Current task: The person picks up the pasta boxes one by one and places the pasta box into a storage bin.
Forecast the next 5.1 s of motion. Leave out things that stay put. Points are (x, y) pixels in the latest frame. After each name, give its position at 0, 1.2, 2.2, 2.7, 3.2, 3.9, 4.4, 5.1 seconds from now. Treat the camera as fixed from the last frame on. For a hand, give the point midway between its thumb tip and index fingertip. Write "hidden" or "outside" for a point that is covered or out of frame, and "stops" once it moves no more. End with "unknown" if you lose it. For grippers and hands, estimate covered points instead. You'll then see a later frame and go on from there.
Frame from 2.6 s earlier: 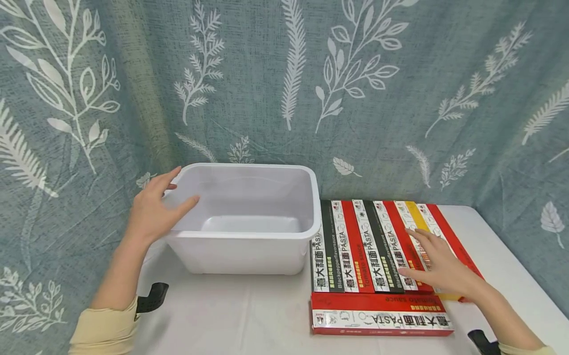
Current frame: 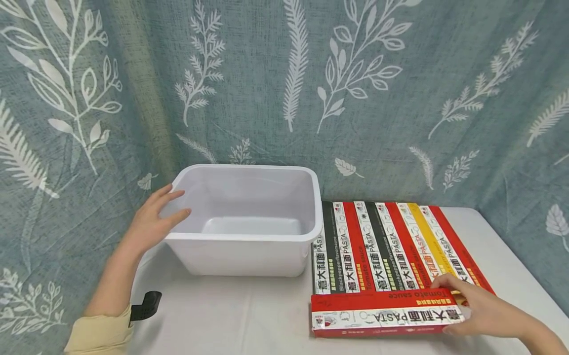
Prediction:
red pasta box: (387, 314) (378, 298) (330, 220) (300, 201) (273, 205) (252, 213) (243, 219) (243, 224)
right hand: (420, 302) (415, 270) (378, 209) (344, 189) (310, 187) (269, 191) (253, 200) (254, 208)

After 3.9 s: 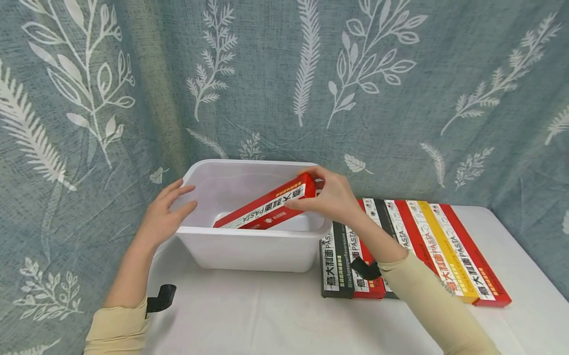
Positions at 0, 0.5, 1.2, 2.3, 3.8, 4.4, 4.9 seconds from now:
red pasta box: (263, 210) (254, 216) (254, 221) hidden hidden hidden hidden
right hand: (281, 189) (264, 197) (265, 205) (282, 199) (386, 236) (425, 249) (458, 265)

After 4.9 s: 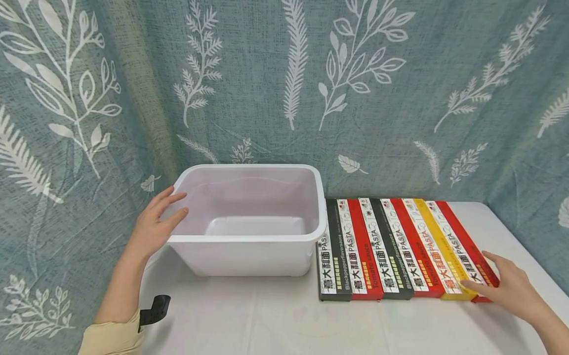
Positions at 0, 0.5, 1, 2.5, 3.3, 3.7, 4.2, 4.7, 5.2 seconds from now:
red pasta box: (462, 248) (462, 248) (464, 246) (472, 239) (479, 228) (482, 221) (435, 204) (393, 191) (345, 191)
right hand: (456, 264) (463, 275) (463, 278) (485, 257) (505, 233) (512, 230) (472, 215) (440, 203) (391, 192)

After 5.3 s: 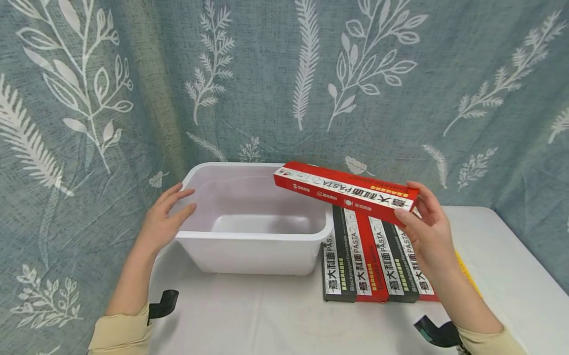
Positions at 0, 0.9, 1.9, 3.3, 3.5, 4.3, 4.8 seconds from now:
red pasta box: (343, 192) (289, 201) (276, 211) (260, 225) stops
right hand: (388, 193) (317, 188) (288, 192) (310, 192) (319, 196) (347, 216) (368, 230)

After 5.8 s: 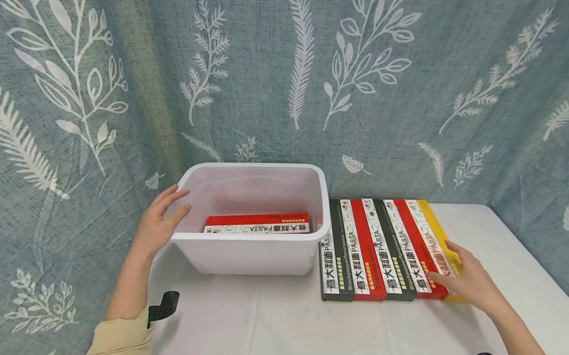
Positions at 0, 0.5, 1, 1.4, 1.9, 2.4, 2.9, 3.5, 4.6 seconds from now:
yellow pasta box: (441, 248) (441, 248) (440, 247) (440, 247) (442, 246) (444, 242) (448, 237) (457, 233) (430, 211)
right hand: (420, 254) (435, 268) (432, 272) (434, 273) (440, 272) (446, 261) (455, 247) (466, 239) (462, 222)

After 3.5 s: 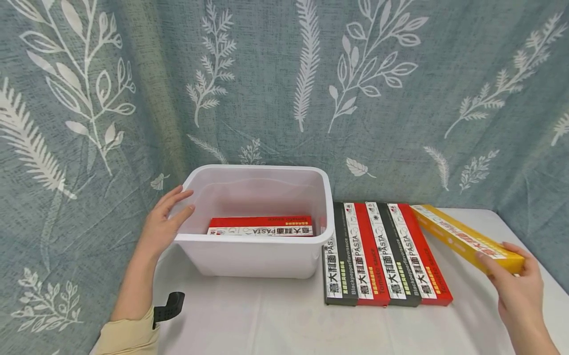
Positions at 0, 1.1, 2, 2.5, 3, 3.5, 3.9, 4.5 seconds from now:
yellow pasta box: (463, 239) (435, 215) (359, 202) (315, 208) (293, 218) (292, 222) (284, 224) (268, 227)
right hand: (472, 244) (468, 227) (403, 206) (356, 194) (328, 191) (314, 195) (307, 198) (292, 208)

